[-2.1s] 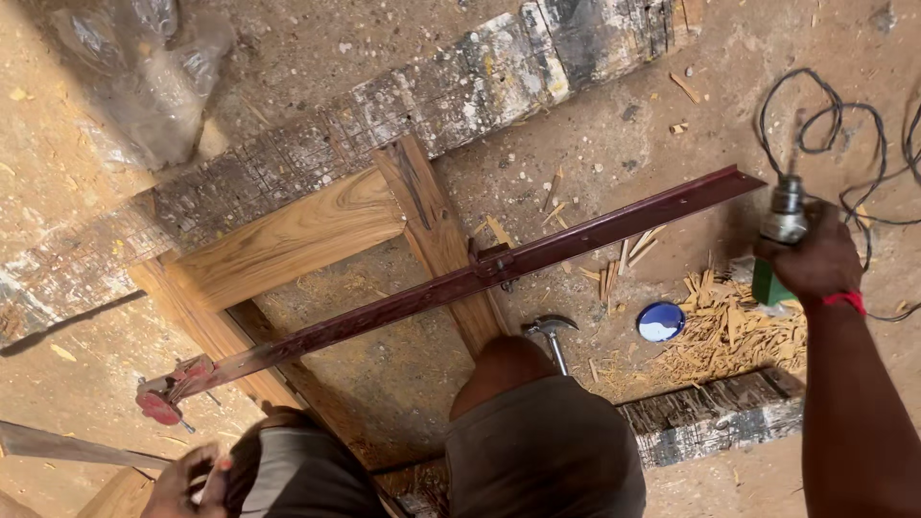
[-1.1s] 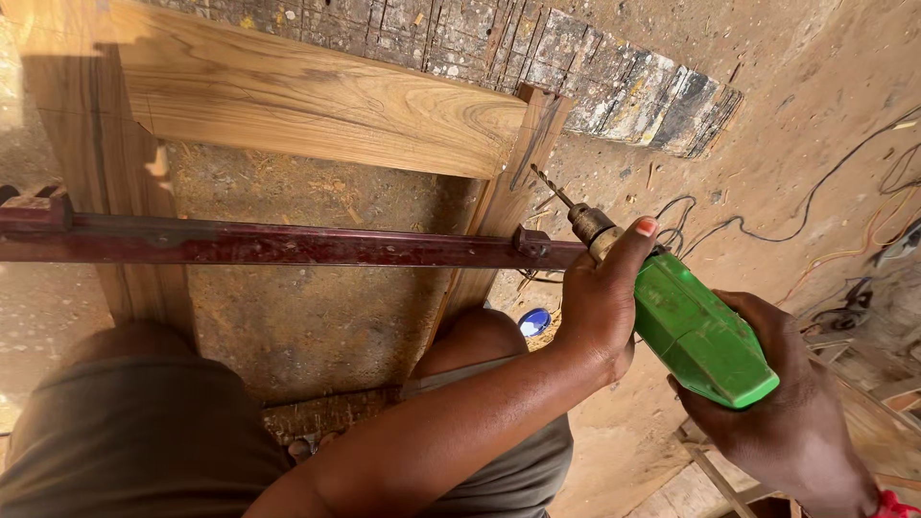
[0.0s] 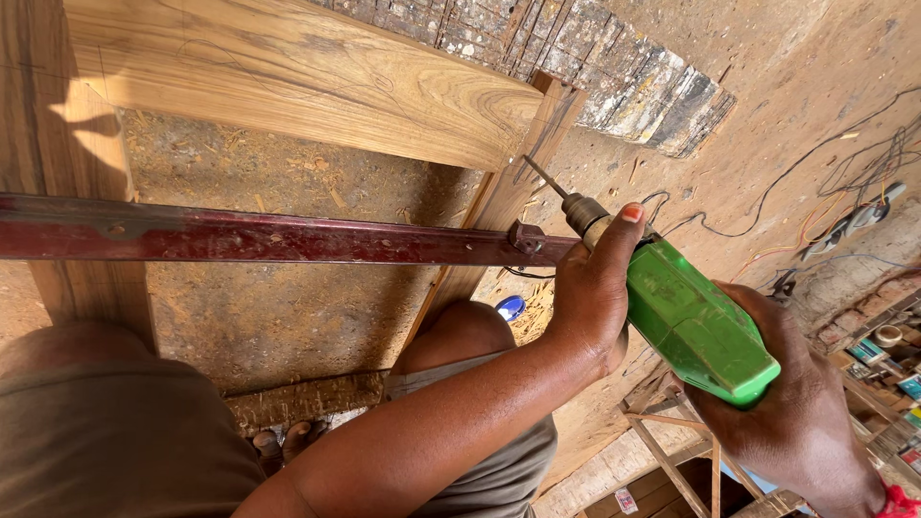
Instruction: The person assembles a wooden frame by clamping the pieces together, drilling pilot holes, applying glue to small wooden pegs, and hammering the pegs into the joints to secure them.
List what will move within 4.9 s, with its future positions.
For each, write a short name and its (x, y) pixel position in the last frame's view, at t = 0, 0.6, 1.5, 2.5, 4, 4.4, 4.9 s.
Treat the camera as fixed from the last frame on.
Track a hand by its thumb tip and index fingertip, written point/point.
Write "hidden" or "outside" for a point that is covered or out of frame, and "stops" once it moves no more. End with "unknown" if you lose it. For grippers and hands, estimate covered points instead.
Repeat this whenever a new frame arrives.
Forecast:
green electric drill: (673, 305) (700, 289) (711, 277) (760, 373) (742, 289) (705, 242) (742, 268)
left hand: (629, 215)/(640, 237) (753, 382)/(697, 282) (795, 335)/(733, 266) (864, 478)/(812, 380) (832, 361)/(791, 275) (779, 283)/(747, 215) (845, 335)/(776, 242)
right hand: (688, 377)/(727, 289) (730, 342)/(764, 257) (707, 312)/(731, 242) (770, 389)/(781, 363) (754, 316)/(767, 247) (702, 278)/(725, 198) (746, 294)/(753, 245)

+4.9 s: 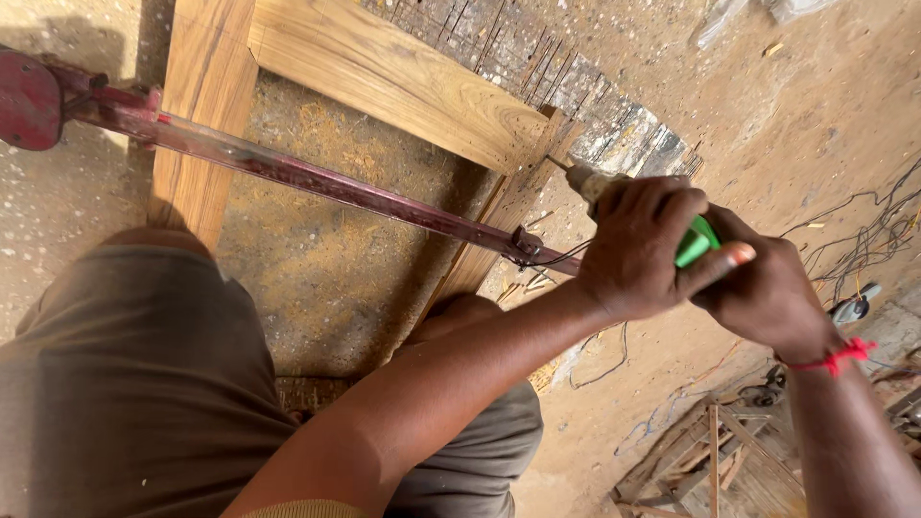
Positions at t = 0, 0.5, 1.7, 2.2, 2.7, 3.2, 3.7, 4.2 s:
green electric drill: (679, 236) (719, 273) (326, 108) (358, 111) (326, 96) (323, 70) (341, 84) (361, 154)
left hand: (740, 263)/(700, 211) (776, 355)/(726, 239) (260, 149)/(208, 39) (325, 169)/(285, 36) (281, 142)/(253, 23) (216, 114)/(195, 8) (287, 97)/(271, 38) (246, 167)/(262, 109)
right hand: (684, 268)/(689, 228) (705, 325)/(722, 253) (420, 185)/(404, 52) (435, 230)/(423, 151) (397, 208)/(394, 146) (426, 176)/(452, 133) (423, 143)/(444, 127) (460, 215)/(473, 216)

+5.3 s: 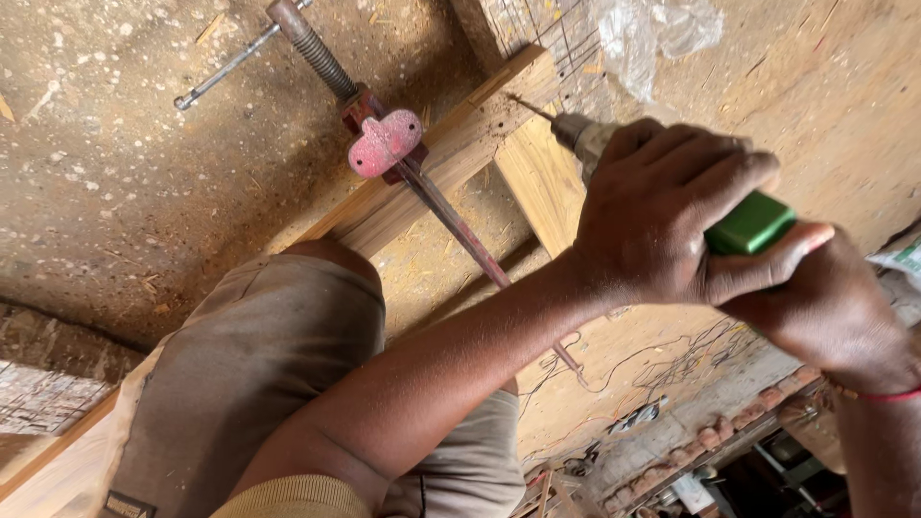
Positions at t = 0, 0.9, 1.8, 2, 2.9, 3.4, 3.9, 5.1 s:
green electric drill: (731, 219) (725, 209) (635, 179) (637, 197) (699, 416) (697, 506) outside (590, 404)
left hand: (806, 254)/(765, 174) (786, 250)/(755, 160) (690, 188)/(661, 147) (691, 192)/(664, 170) (694, 475)/(686, 450) (581, 294)/(570, 279) (508, 251)/(494, 236) (360, 315)/(336, 290)
right hand: (707, 265)/(713, 242) (696, 281)/(708, 250) (626, 234)/(640, 221) (621, 263)/(636, 241) (738, 490)/(768, 429) outside/(779, 514) outside (590, 406)/(606, 412)

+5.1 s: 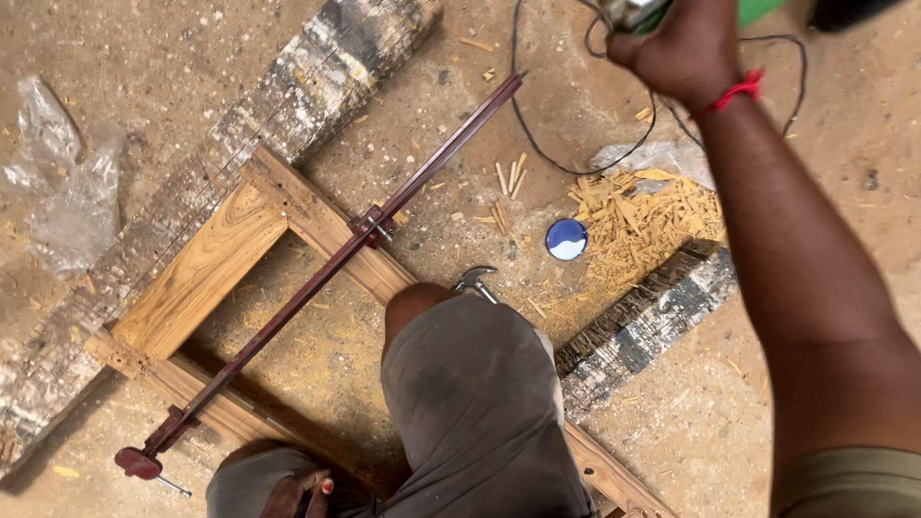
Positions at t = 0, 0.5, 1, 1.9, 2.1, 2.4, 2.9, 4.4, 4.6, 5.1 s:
green electric drill: (648, 11) (618, 91) (569, 108) stops
small wooden pegs: (518, 181) (518, 181) (521, 157) (508, 168) (531, 176) (527, 173) (510, 200) (574, 249) stops
left hand: (321, 477)/(318, 475) (322, 499)/(318, 503) (334, 499)/(330, 502) (334, 503)/(327, 506) (331, 500)/(326, 500) (332, 501)/(327, 502) (339, 498)/(335, 497) (334, 491)/(330, 490) stops
right hand: (617, 50)/outside (599, 106)/(634, 46) (514, 169)/(533, 171) (516, 169)/(520, 171) (543, 175)/(544, 175) (531, 186)/(539, 184) (521, 215)/(525, 215) (584, 254)/(582, 235) (582, 261)/(585, 241) (581, 261)/(582, 255)

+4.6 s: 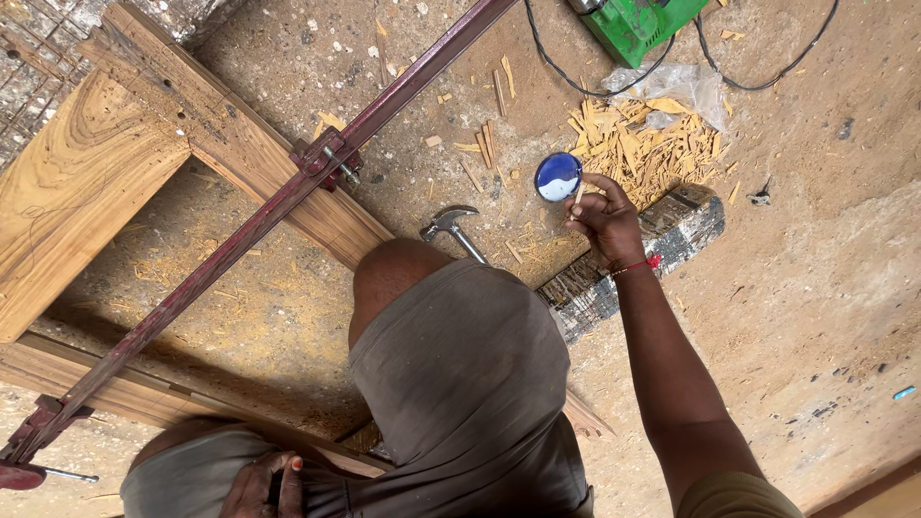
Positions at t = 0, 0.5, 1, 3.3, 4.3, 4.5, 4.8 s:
steel claw hammer: (458, 233) (458, 233) (458, 233) hidden outside outside outside
small wooden pegs: (578, 197) (566, 192) (568, 193) outside outside outside outside
left hand: (290, 462)/(286, 459) (294, 463)/(285, 457) (297, 463)/(289, 458) outside outside outside outside
right hand: (578, 206)/(583, 182) (570, 202)/(572, 195) (572, 202)/(573, 198) (284, 272)/(302, 255) outside/(22, 404) (6, 407)/(56, 373) outside/(14, 399)

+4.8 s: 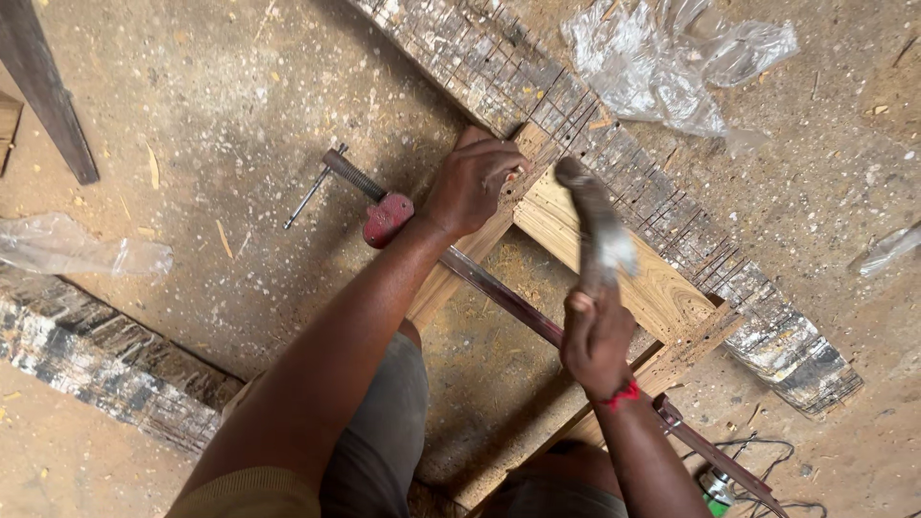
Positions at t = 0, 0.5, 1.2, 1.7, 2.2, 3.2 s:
steel claw hammer: (594, 233) (576, 218) (575, 206) (690, 323) (565, 209) (598, 264)
left hand: (504, 169)/(523, 163) (482, 169)/(497, 137) (441, 172)/(438, 166) (446, 172)/(446, 162) (445, 171)/(443, 163) (420, 161)/(416, 164)
right hand: (578, 285)/(572, 283) (579, 277)/(579, 284) (586, 261)/(583, 272) (604, 311)/(593, 309) (581, 263)/(590, 257) (659, 336)/(669, 321)

